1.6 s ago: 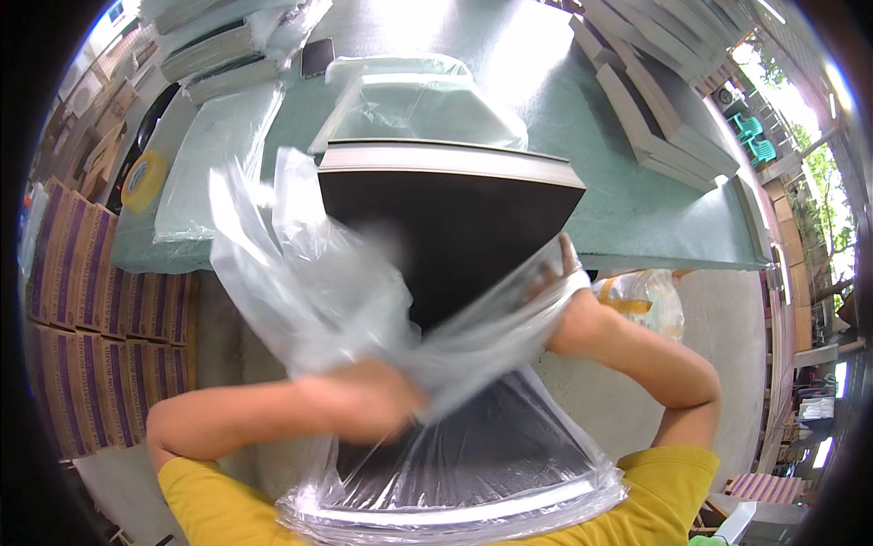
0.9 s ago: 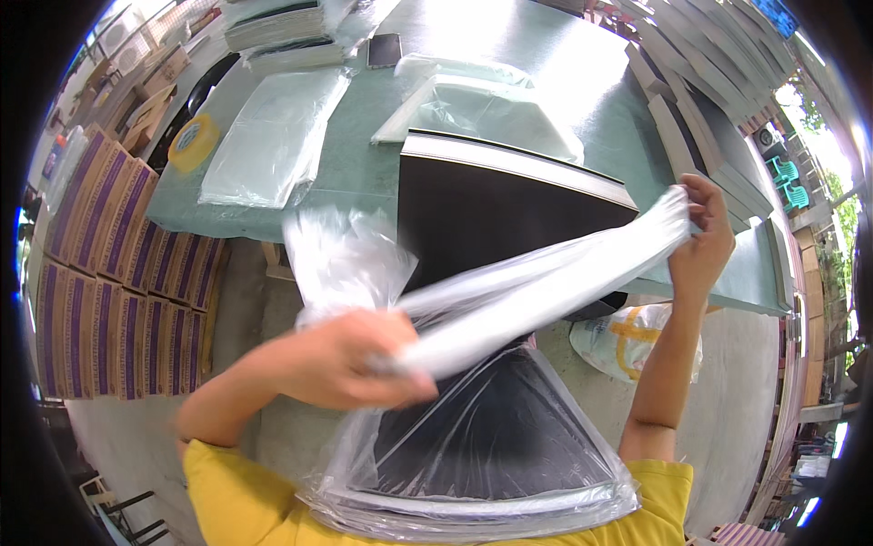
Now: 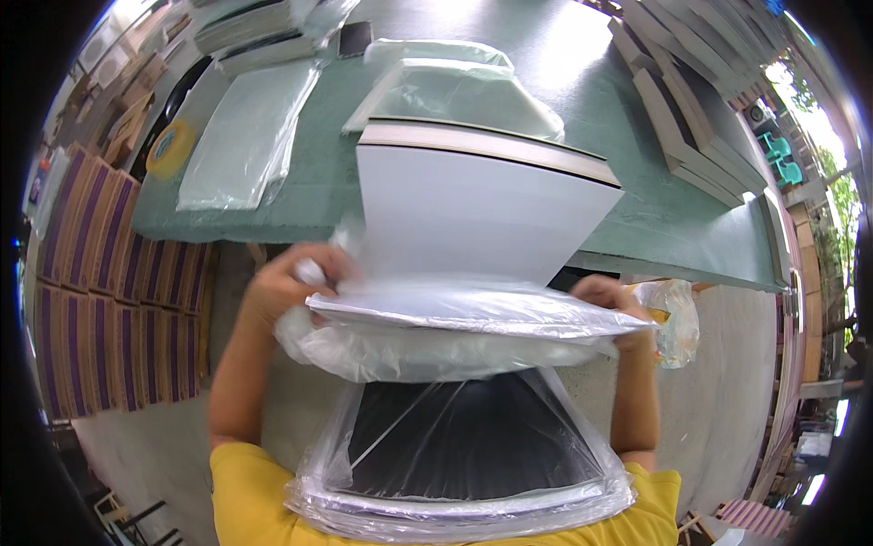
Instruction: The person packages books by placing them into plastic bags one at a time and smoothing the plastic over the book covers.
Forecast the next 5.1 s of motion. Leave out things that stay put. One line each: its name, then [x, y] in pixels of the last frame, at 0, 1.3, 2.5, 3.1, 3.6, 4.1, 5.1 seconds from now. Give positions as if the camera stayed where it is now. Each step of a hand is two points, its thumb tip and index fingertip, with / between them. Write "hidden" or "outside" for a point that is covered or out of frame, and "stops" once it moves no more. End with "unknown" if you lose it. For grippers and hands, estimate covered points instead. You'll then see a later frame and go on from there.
black-and-white cover board: [471, 321] [456, 421] stops
bunch of clear plastic bags: [321, 307] [379, 279] [439, 305] [379, 288] [326, 257] [338, 274] [309, 263]
clear plastic bag: [464, 339] [456, 426] stops
clear plastic bag: hidden hidden hidden [492, 315] [501, 293] [435, 343] [372, 240]
left hand: [330, 294]/[341, 269] [441, 193]/[445, 221] [458, 279]/[426, 279] [482, 328]/[465, 322] [484, 363]/[486, 343] [437, 245]/[456, 269] [278, 172]/[263, 154]
right hand: [591, 319]/[572, 295] [475, 311]/[474, 301] [543, 316]/[533, 311] [515, 294]/[517, 324] [563, 290]/[552, 278] [476, 397]/[465, 389] [593, 271]/[586, 223]

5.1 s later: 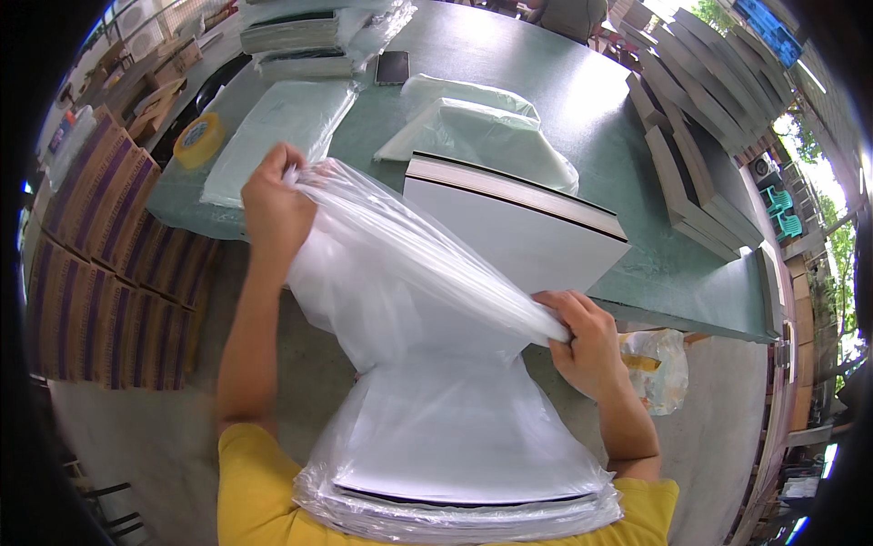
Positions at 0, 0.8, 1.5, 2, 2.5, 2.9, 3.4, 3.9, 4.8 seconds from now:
black-and-white cover board: [502, 266] [481, 345] [457, 448] [470, 436] stops
bunch of clear plastic bags: [334, 280] [324, 304] [350, 310] [466, 301] [479, 332] [481, 320] [505, 343] [340, 287] [387, 245]
clear plastic bag: [416, 266] [481, 345] [455, 455] [468, 442] stops
clear plastic bag: hidden hidden hidden hidden hidden hidden hidden [483, 351] [543, 292]
left hand: [315, 189]/[304, 169] [383, 329]/[385, 332] [429, 382]/[424, 376] [466, 281]/[463, 247] [479, 324]/[474, 312] [457, 306]/[444, 290] [523, 333]/[512, 304] [307, 265]/[308, 257] [503, 345]/[487, 335]
right hand: [592, 312]/[591, 269] [530, 356]/[526, 353] [483, 406]/[471, 387] [502, 338]/[506, 290] [512, 327]/[519, 291] [549, 343]/[534, 319] [533, 313]/[517, 309] [557, 351]/[551, 348] [523, 346]/[532, 293]

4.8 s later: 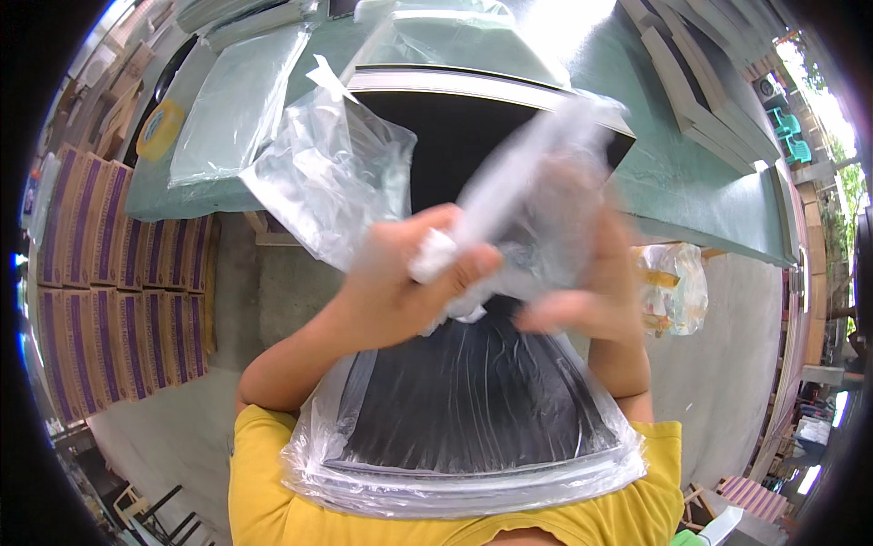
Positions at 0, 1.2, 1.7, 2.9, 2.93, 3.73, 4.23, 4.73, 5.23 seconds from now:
black-and-white cover board: [471, 164] [471, 164] [471, 164] [442, 370] [449, 375] [466, 383] stops
bunch of clear plastic bags: [334, 177] [320, 256] [379, 251] [286, 264] [297, 258] [440, 271] [399, 275] [459, 282] [448, 272]
clear plastic bag: [532, 205] [501, 268] [486, 169] [449, 383] [453, 386] [466, 388] stops
left hand: [490, 275]/[471, 264] [375, 338]/[375, 322] [315, 159]/[360, 88] [378, 434]/[393, 432] [405, 441]/[420, 441] [434, 205]/[418, 216] [417, 205]/[405, 209] [488, 287]/[473, 284] [481, 288]/[452, 284]
right hand: [510, 275]/[516, 207] [615, 216]/[614, 196] [648, 213]/[637, 149] [584, 430]/[532, 424] [555, 443]/[501, 433] [525, 310]/[465, 261] [522, 325]/[530, 297] [569, 248]/[563, 263] [544, 289]/[532, 274]

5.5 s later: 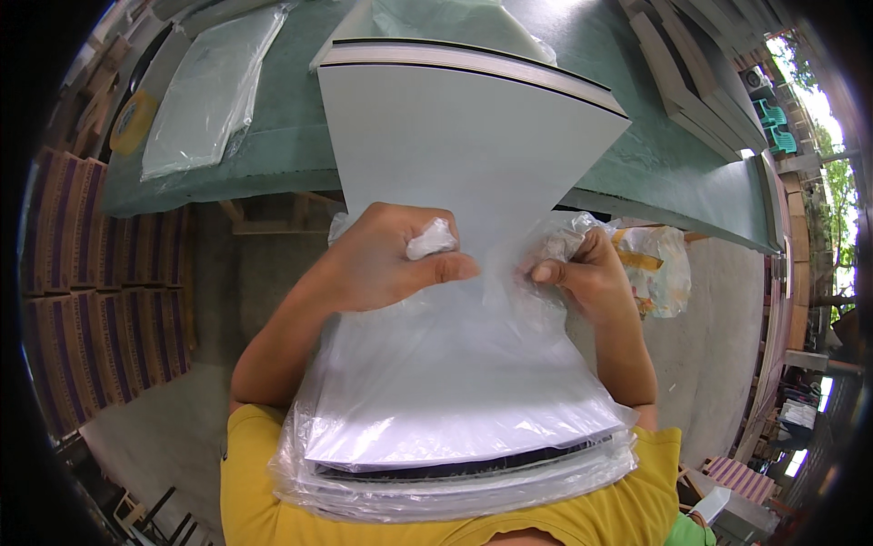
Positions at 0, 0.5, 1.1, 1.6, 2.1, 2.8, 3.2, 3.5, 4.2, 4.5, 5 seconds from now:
black-and-white cover board: [464, 150] [464, 150] [464, 150] [464, 150] [464, 150] [464, 150] [469, 213] [440, 293] [453, 376] stops
bunch of clear plastic bags: [434, 259] [305, 210] [407, 272] [303, 226] [254, 205] [256, 226] [264, 216] [303, 218] [340, 252] [341, 234] [441, 232]
clear plastic bag: hidden [425, 208] [503, 335] [464, 261] [448, 289] [389, 193] [516, 186] [450, 289] [454, 379] stops
left hand: [473, 276]/[445, 266] [314, 150]/[300, 142] [359, 231]/[384, 221] [343, 293]/[354, 260] [295, 258]/[296, 257] [210, 135]/[201, 111] [265, 172]/[276, 108] [316, 276]/[329, 260] [424, 379]/[433, 372] [474, 227]/[461, 221] [417, 211]/[406, 155]
right hand: [533, 263]/[528, 261] [519, 250]/[513, 257] [443, 366]/[435, 359] [504, 299]/[505, 271] [524, 385]/[524, 371] [569, 206]/[561, 148] [639, 235]/[640, 192] [537, 264]/[522, 256] [507, 402]/[451, 378] [429, 292]/[420, 262] [478, 287]/[473, 260]

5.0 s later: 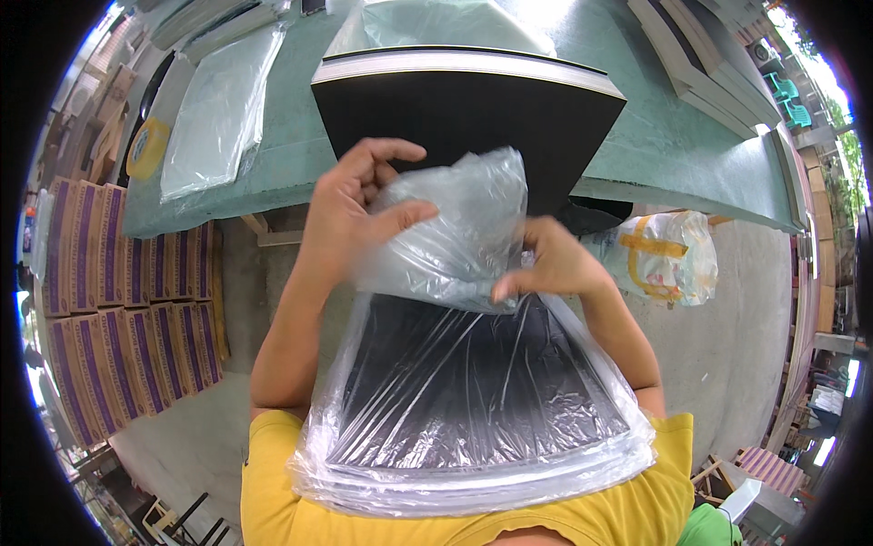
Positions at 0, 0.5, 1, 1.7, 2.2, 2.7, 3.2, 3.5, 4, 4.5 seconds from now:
black-and-white cover board: [464, 143] [464, 143] [464, 143] [464, 143] [464, 143] [464, 143] [464, 143] [464, 143] [476, 212] [466, 369]
bunch of clear plastic bags: [450, 232] [486, 251] [304, 214] [280, 221] [336, 205] [412, 236] [363, 260] [327, 221] [303, 171] [345, 244]
clear plastic bag: hidden hidden [465, 268] [430, 206] [518, 237] [451, 322] [503, 216] [429, 152] [475, 214] [467, 375]
left hand: [424, 213]/[408, 159] [493, 249]/[489, 187] [259, 214]/[262, 203] [225, 179]/[221, 184] [467, 235]/[458, 239] [371, 387]/[398, 373] [362, 308]/[359, 294] [256, 140]/[259, 95] [260, 219]/[270, 176] [369, 267]/[369, 261]
right hand: [492, 283]/[486, 257] [496, 216]/[487, 203] [550, 248]/[537, 250] [572, 239]/[566, 266] [551, 211]/[518, 196] [518, 308]/[512, 299] [611, 170]/[601, 136] [610, 165]/[597, 90] [659, 223]/[651, 194] [545, 250]/[541, 245]

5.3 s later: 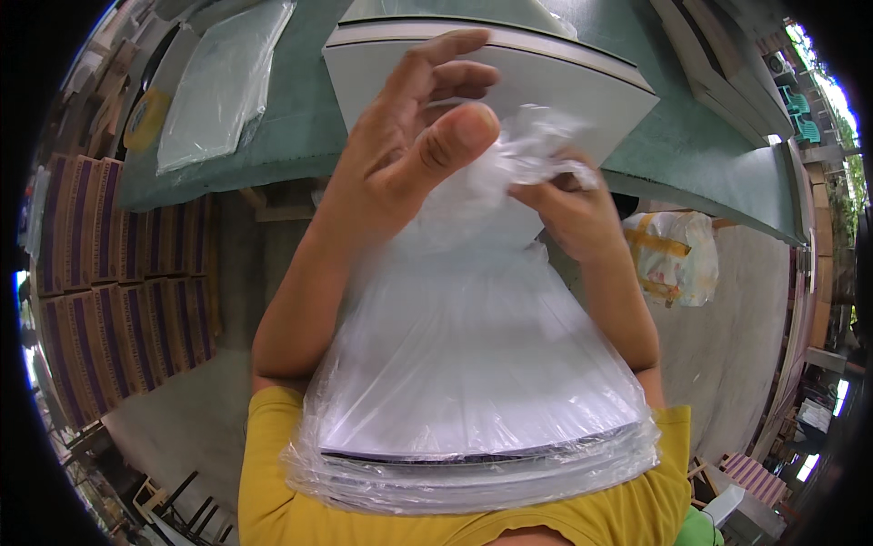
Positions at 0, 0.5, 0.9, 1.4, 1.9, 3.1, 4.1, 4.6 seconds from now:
black-and-white cover board: [511, 102] [511, 102] [511, 102] [511, 102] [511, 102] [511, 102] [511, 102] [470, 230]
bunch of clear plastic bags: [505, 171] [483, 200] [437, 197] [453, 232] [454, 222] [491, 286] [395, 141] [472, 220]
left hand: [495, 132]/[502, 91] [445, 177]/[427, 176] [365, 122]/[346, 131] [359, 206]/[341, 210] [351, 176]/[337, 175] [457, 225]/[483, 218] [210, 113]/[213, 78] [291, 226]/[316, 178]
right hand: [505, 195]/[504, 162] [532, 258]/[534, 199] [513, 288]/[515, 242] [578, 169]/[554, 167] [531, 205]/[531, 211] [523, 387]/[473, 362] [627, 185]/[605, 121] [673, 248]/[659, 219]

